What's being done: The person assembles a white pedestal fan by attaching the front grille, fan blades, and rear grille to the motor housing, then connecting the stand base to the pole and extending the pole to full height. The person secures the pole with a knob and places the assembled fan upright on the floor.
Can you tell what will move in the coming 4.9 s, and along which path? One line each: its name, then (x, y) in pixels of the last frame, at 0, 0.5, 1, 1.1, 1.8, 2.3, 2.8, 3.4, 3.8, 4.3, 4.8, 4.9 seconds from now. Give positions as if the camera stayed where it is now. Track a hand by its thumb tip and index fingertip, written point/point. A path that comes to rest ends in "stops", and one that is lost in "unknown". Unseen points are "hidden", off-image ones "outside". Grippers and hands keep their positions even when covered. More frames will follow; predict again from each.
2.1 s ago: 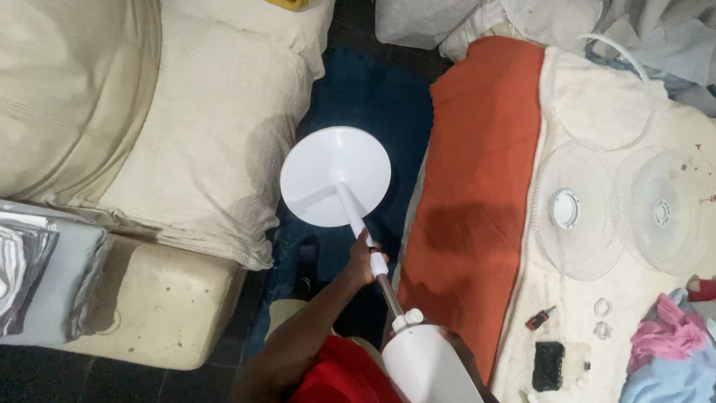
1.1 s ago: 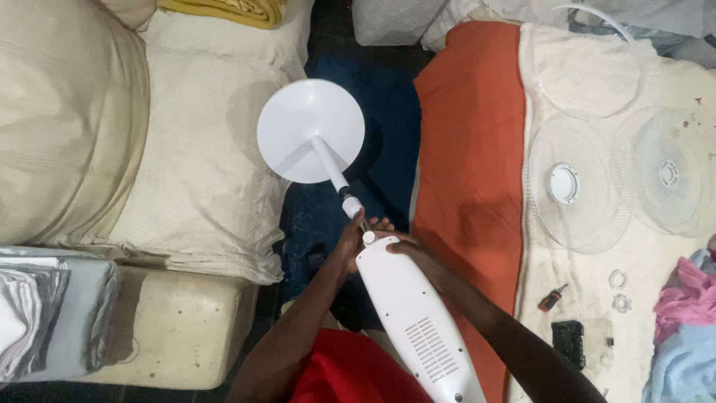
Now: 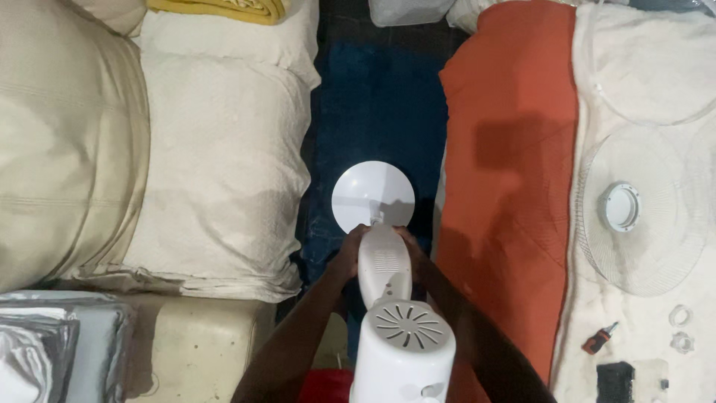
white pedestal fan without grilles: (384, 269) (389, 252) (388, 237) (385, 233) (382, 239) (383, 237) (382, 245) (383, 247) (386, 254) (378, 249) (380, 229) (380, 228)
left hand: (368, 225)/(380, 230) (375, 220)/(381, 220) (370, 197)/(378, 203) (368, 195)/(377, 201) (364, 201)/(372, 205) (372, 208)/(374, 205) (363, 216)/(366, 211) (363, 216)/(368, 212) (364, 225)/(367, 221) (366, 223)/(363, 214) (360, 203)/(366, 201) (359, 202)/(364, 201)
right hand: (395, 231)/(380, 232) (396, 215)/(384, 219) (392, 197)/(381, 202) (389, 194)/(376, 201) (388, 197)/(380, 198) (381, 197)/(377, 200) (375, 205)/(373, 206) (375, 206)/(373, 209) (380, 211)/(377, 212) (375, 208)/(372, 213) (373, 190)/(370, 197) (372, 186)/(371, 191)

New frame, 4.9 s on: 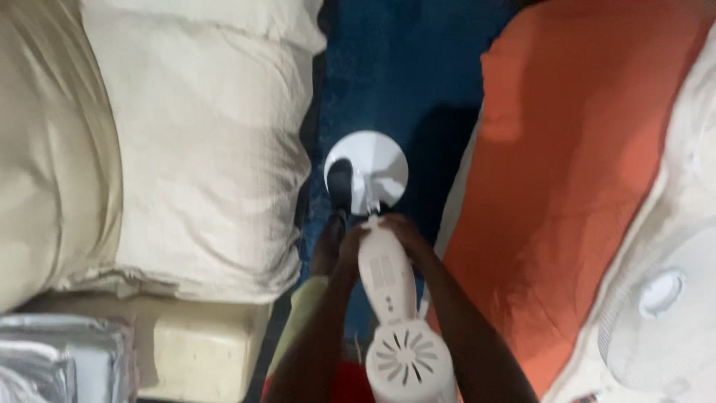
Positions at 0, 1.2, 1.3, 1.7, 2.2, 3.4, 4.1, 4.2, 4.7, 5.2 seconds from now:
white pedestal fan without grilles: (386, 269) (383, 265) (383, 262) (382, 267) (384, 269) (384, 281) (380, 293) (378, 287) (382, 298) (380, 287)
left hand: (364, 226)/(370, 220) (365, 226)/(370, 219) (365, 226)/(370, 219) (370, 227)/(376, 224) (368, 223)/(373, 222) (380, 226)/(374, 234) (389, 237)/(376, 241) (388, 235)/(382, 235) (375, 241)/(375, 239) (376, 233)/(367, 241)
right hand: (382, 220)/(380, 218) (384, 217)/(383, 212) (385, 215)/(385, 212) (385, 220)/(386, 216) (384, 220)/(380, 217) (400, 228)/(392, 233) (382, 226)/(380, 231) (382, 219)/(379, 222) (377, 228)/(376, 228) (386, 227)/(384, 231)

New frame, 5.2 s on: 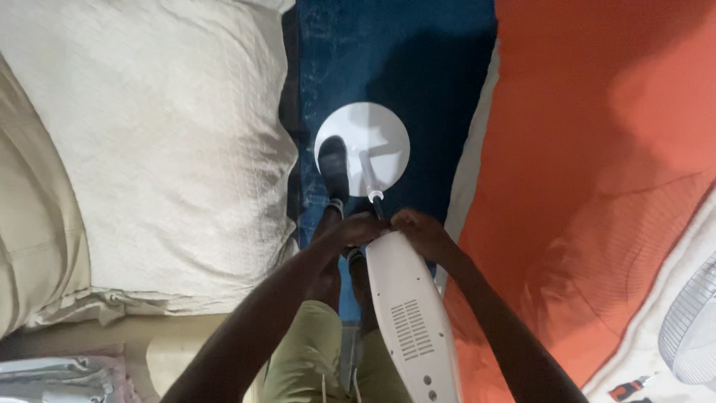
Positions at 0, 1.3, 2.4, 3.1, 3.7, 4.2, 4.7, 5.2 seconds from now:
white pedestal fan without grilles: (403, 291) (426, 281) (439, 235) (415, 269) (412, 215) (403, 233) (384, 247) (390, 223)
left hand: (388, 225)/(379, 234) (349, 262)/(355, 236) (349, 227)/(363, 200) (373, 235)/(362, 220) (372, 197)/(376, 199) (365, 201)/(371, 208) (356, 230)/(363, 217) (347, 186)/(368, 202)
right hand: (397, 219)/(395, 224) (457, 337)/(471, 274) (437, 321)/(482, 258) (413, 367)/(486, 342) (424, 340)/(472, 286) (415, 353)/(450, 295) (386, 344)/(421, 294) (389, 340)/(428, 299)

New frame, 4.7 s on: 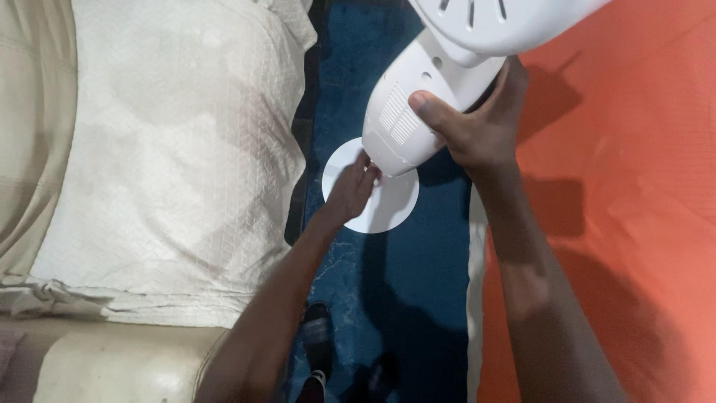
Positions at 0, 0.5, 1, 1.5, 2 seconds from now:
white pedestal fan without grilles: (412, 110) (414, 121) (418, 123) stops
left hand: (379, 161)/(385, 170) (370, 165)/(388, 183) (386, 172)/(387, 187) (388, 184)/(378, 168) (373, 170)/(381, 166)
right hand: (418, 104)/(450, 53) (420, 114)/(457, 42) (426, 112)/(470, 36) (431, 111)/(494, 43) (433, 120)/(497, 43)

